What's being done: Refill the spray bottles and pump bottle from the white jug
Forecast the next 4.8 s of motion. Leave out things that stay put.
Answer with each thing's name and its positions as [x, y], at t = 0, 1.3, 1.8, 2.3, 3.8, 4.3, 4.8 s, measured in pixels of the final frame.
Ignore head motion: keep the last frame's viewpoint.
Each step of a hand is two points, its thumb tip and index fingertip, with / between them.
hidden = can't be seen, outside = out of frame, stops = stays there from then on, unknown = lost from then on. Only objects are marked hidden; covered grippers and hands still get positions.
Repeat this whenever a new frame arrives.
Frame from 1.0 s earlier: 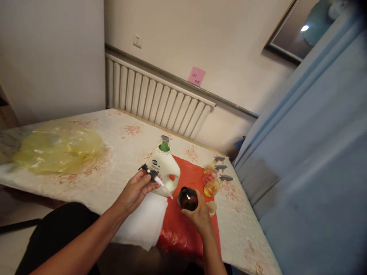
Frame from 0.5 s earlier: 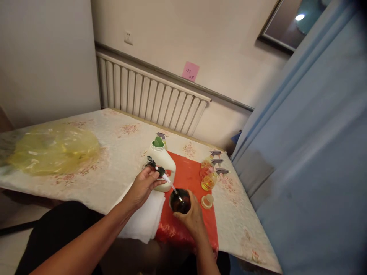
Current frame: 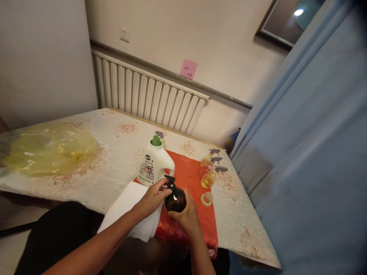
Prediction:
dark brown pump bottle: [175, 200] [173, 149] [162, 146] [162, 146] [162, 146] [162, 146] hidden
black pump head with tube: [170, 181] [172, 141] [159, 141] [160, 141] [160, 141] [160, 141] hidden
yellow ribbed spray bottle: [208, 180] [208, 180] [208, 180] [208, 180] [208, 179] [218, 179] [191, 200]
gray spray head with tube: [221, 169] [221, 169] [221, 169] [221, 169] [220, 169] [233, 168] [206, 181]
left hand: [172, 190]/[173, 185] [149, 194]/[148, 193] unknown
right hand: [170, 209]/[177, 192] [168, 160]/[172, 150] [155, 156]/[160, 150] unknown

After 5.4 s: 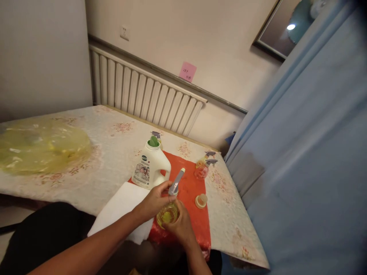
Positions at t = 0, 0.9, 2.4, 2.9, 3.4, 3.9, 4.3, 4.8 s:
yellow ribbed spray bottle: [167, 215] [169, 212] [168, 148] [168, 147] [167, 145] [167, 144] stops
gray spray head with tube: [176, 183] [166, 168] [118, 193] stops
left hand: [177, 197]/[177, 190] [168, 179]/[170, 173] [121, 197]/[128, 193] stops
right hand: [164, 220]/[168, 203] [165, 220]/[170, 199] [174, 153]/[170, 141] [175, 150]/[170, 140] [176, 148]/[170, 140] [176, 147]/[171, 139] [177, 145]/[171, 138] [177, 142]/[170, 136]

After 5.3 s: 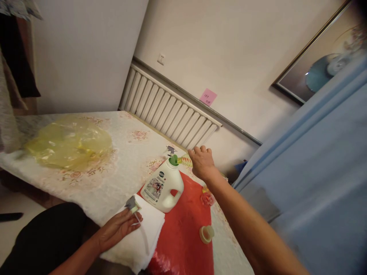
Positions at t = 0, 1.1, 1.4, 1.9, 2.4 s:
yellow ribbed spray bottle: [186, 160] [190, 170] [189, 206] [184, 222] [183, 223]
gray spray head with tube: [132, 205] [142, 192] [152, 174] [172, 178] [184, 198]
left hand: [134, 211]/[139, 209] [147, 197]/[148, 196] [159, 182]/[159, 181] [180, 188]/[178, 183] [186, 211]/[188, 207]
right hand: [196, 163]/[190, 155] [195, 179]/[192, 165] [187, 212]/[191, 196] [181, 232]/[187, 211] [177, 229]/[182, 212]

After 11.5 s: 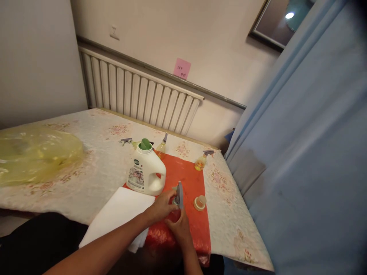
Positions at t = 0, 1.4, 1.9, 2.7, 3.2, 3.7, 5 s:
pink spray bottle: [174, 215] [171, 211] [173, 209] [164, 150] [160, 147] [159, 146] [157, 144]
gray spray head with tube: [179, 196] [175, 174] [129, 182] [114, 195] stops
left hand: [178, 206]/[178, 202] [179, 189]/[179, 183] [130, 191]/[134, 185] [113, 201]/[120, 197] stops
right hand: [168, 218]/[176, 199] [168, 219]/[177, 200] [171, 212]/[180, 196] [165, 156]/[165, 142] [165, 153]/[161, 140] [167, 150]/[161, 139] [166, 147]/[159, 137]

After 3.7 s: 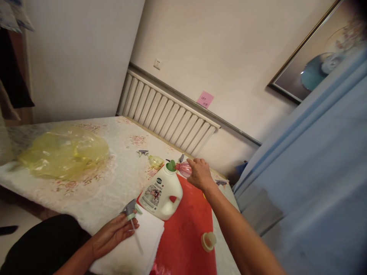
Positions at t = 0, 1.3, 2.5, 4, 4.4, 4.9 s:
pink spray bottle: [185, 169] [184, 167] [181, 164] [187, 211] [186, 228] [183, 230]
gray spray head with tube: [130, 210] [130, 210] [130, 211] [156, 182] [173, 180] [185, 199]
left hand: [130, 216]/[135, 212] [130, 216]/[134, 214] [129, 216]/[134, 214] [160, 191]/[162, 185] [177, 189]/[178, 182] [189, 212]/[189, 202]
right hand: [192, 175]/[187, 162] [192, 172]/[187, 160] [188, 167]/[183, 156] [183, 219]/[190, 198] [183, 238]/[191, 213] [179, 239]/[189, 215]

